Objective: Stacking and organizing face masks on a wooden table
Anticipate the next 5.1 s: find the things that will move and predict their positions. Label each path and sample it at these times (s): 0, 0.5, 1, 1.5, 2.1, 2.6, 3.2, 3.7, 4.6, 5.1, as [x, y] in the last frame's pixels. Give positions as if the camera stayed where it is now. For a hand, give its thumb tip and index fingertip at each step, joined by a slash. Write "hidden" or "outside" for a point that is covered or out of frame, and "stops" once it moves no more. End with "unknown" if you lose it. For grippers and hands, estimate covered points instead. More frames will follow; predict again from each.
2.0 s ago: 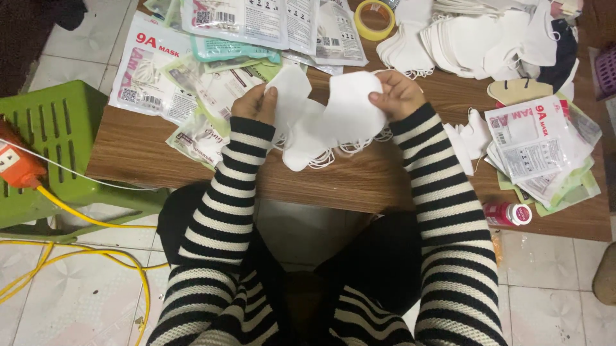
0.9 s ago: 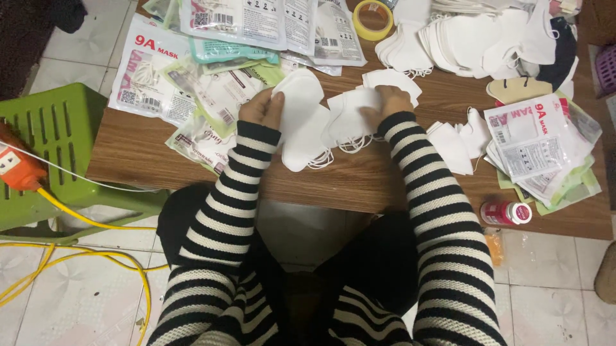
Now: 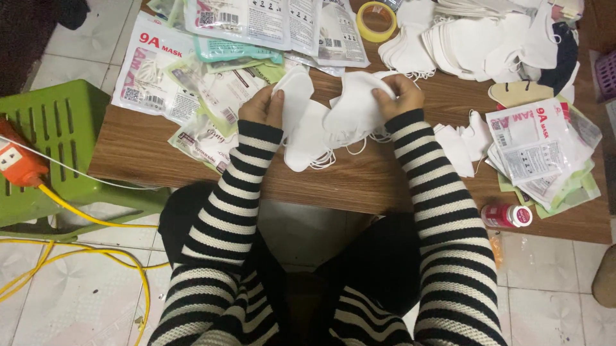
stack of white face masks: [294, 98] [293, 100] [317, 127] [305, 112] [296, 105] [313, 126] [298, 104] [297, 103] [292, 92] [293, 95]
small pile of white face masks: [309, 142] [309, 142] [309, 142] [309, 142] [309, 142] [309, 142] [309, 142] [309, 142] [316, 139] [348, 115]
white face mask: [356, 104] [366, 96] [322, 124] hidden hidden hidden hidden hidden hidden hidden
white face mask: hidden hidden hidden [356, 109] [366, 86] [317, 121] hidden hidden hidden hidden
white face mask: hidden hidden hidden hidden hidden hidden [347, 116] [358, 92] [295, 92] hidden
left hand: [278, 90]/[282, 85] [275, 91]/[279, 87] [305, 104]/[305, 100] [286, 96]/[289, 93] [280, 93]/[286, 92] [301, 104]/[301, 100] [280, 90]/[280, 85] [278, 89]/[279, 85] [266, 79]/[264, 72] [269, 81]/[267, 76]
right hand: [375, 91]/[381, 83] [394, 78]/[393, 75] [339, 103]/[337, 98] [363, 116]/[384, 88] [387, 82]/[392, 82] [330, 112]/[334, 107] [359, 119]/[371, 92] [372, 84]/[378, 83] [318, 135]/[333, 101] [363, 113]/[373, 88]

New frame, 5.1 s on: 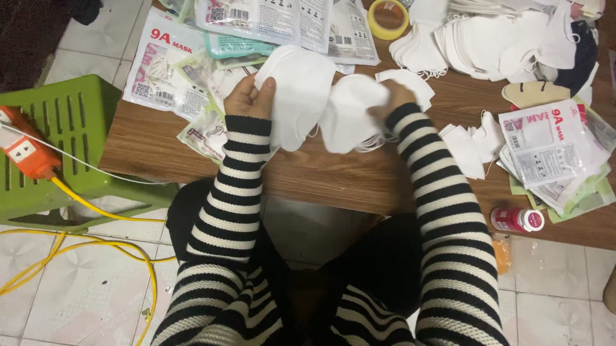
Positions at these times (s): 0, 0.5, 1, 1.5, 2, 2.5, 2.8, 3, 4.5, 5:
stack of white face masks: [296, 92] [307, 101] [301, 98] [318, 113] [316, 111] [317, 111] [316, 111] [317, 111] [326, 120] [316, 119]
small pile of white face masks: [352, 113] [377, 113] stops
white face mask: hidden [380, 103] [364, 85] [321, 111] hidden hidden hidden hidden hidden hidden
white face mask: hidden hidden hidden hidden [377, 105] [377, 105] [379, 105] [380, 103] [329, 115] hidden
left hand: [271, 78]/[270, 72] [284, 85]/[281, 79] [280, 86]/[277, 80] [301, 95]/[299, 88] [298, 94]/[299, 88] [299, 94]/[301, 89] [300, 95]/[302, 88] [298, 95]/[300, 88] [312, 111]/[322, 102] [308, 111]/[311, 103]
right hand: [368, 111]/[379, 85] [398, 103]/[406, 89] [380, 83]/[386, 75] [335, 108]/[342, 103] [382, 108]/[405, 79] [381, 110]/[405, 80] [394, 99]/[406, 83] [403, 97]/[406, 91] [352, 92]/[354, 90] [374, 112]/[403, 82]

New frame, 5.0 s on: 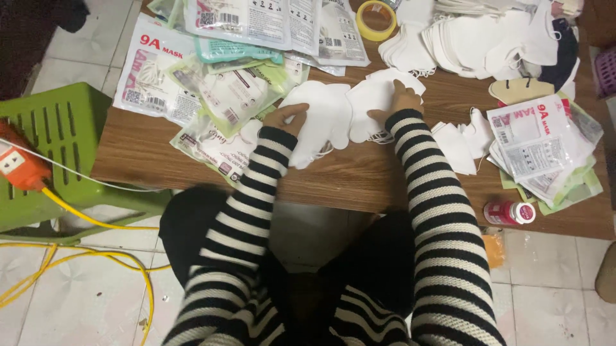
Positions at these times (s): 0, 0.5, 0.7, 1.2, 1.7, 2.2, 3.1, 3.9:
stack of white face masks: [312, 121] [339, 129] [342, 128] [330, 126] [275, 89] [306, 109] [341, 112] [321, 111]
white face mask: [371, 106] [377, 89] [381, 89] [338, 106] [279, 96] hidden hidden hidden
white face mask: hidden hidden hidden hidden [379, 108] [373, 102] [349, 114] hidden
left hand: [303, 113]/[306, 105] [330, 115]/[327, 107] [336, 115]/[338, 111] [294, 101]/[314, 115] [265, 69]/[253, 95] [293, 96]/[284, 113] [323, 101]/[325, 100] [294, 109]/[299, 111]
right hand: [369, 113]/[397, 83] [381, 100]/[403, 69] [391, 91]/[402, 70] [359, 91]/[371, 72] [392, 94]/[414, 79] [396, 89]/[403, 87] [367, 108]/[381, 93] [382, 121]/[395, 108]

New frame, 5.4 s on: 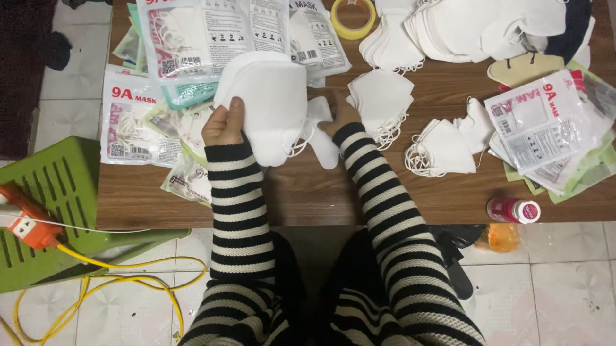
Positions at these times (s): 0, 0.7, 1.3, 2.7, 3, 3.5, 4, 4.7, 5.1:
stack of white face masks: [268, 104] [314, 128] [297, 119] [293, 125] [302, 129] [307, 134] [305, 135] [300, 128] [305, 133]
white face mask: hidden hidden [375, 104] [350, 98] [317, 121] [313, 129] hidden hidden hidden
white face mask: hidden hidden hidden hidden hidden [363, 109] [361, 111] [356, 91] [314, 120]
left hand: [240, 98]/[240, 94] [301, 111]/[302, 116] [282, 108]/[282, 108] [290, 111]/[288, 108] [290, 113]/[290, 111] [289, 117]/[291, 119] [285, 118]/[286, 117] [276, 109]/[281, 104] [284, 109]/[288, 108]
right hand: [316, 125]/[333, 91] [338, 112]/[356, 91] [377, 112]/[405, 95] [371, 90]/[377, 89] [339, 109]/[343, 108] [366, 111]/[393, 83] [376, 107]/[394, 78] [388, 78]/[392, 74] [337, 102]/[341, 99]

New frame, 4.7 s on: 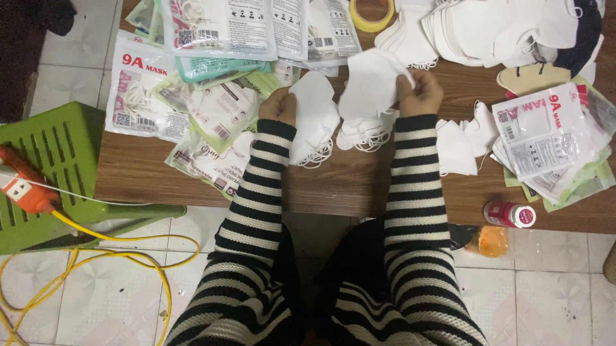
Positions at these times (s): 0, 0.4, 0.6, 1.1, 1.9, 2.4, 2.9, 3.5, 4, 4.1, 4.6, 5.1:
white face mask: [371, 84] [326, 109] [321, 112] hidden hidden hidden hidden hidden hidden hidden hidden hidden
white face mask: hidden hidden hidden [369, 106] [366, 107] [367, 106] [366, 106] [343, 108] [326, 115] [324, 115] hidden hidden
left hand: [289, 94]/[294, 89] [297, 95]/[301, 94] [297, 99]/[299, 96] [295, 96]/[299, 94] [297, 95]/[303, 94] [299, 95]/[304, 94] [299, 96]/[303, 93] [298, 94]/[302, 94] [304, 97]/[305, 96] [303, 94]/[305, 92] [292, 91]/[295, 89] [294, 92]/[297, 90]
right hand: [404, 74]/[408, 70] [352, 92]/[356, 90] [346, 96]/[350, 94] [381, 105]/[402, 83] [388, 104]/[393, 94] [391, 102]/[400, 93] [392, 99]/[394, 95] [372, 92]/[379, 91] [349, 101]/[353, 97] [355, 98]/[355, 97] [374, 110]/[396, 90] [376, 109]/[398, 89]

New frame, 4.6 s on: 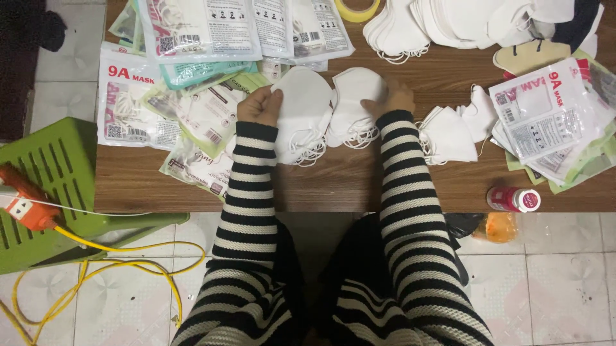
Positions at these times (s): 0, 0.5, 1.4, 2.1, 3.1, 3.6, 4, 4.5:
white face mask: [355, 100] [355, 101] [357, 94] [312, 112] hidden hidden hidden hidden
white face mask: hidden hidden hidden hidden [351, 101] [352, 99] [357, 82] [311, 108]
left hand: [276, 91]/[279, 89] [278, 91]/[282, 90] [277, 92]/[280, 89] [284, 99]/[286, 97] [278, 95]/[280, 92] [279, 94]/[280, 91] [275, 92]/[277, 89] [289, 95]/[289, 90]
right hand: [364, 103]/[385, 80] [365, 101]/[387, 79] [380, 77]/[387, 75] [325, 92]/[331, 85] [360, 98]/[382, 75] [368, 99]/[383, 82] [370, 80]/[383, 63] [316, 104]/[326, 92]

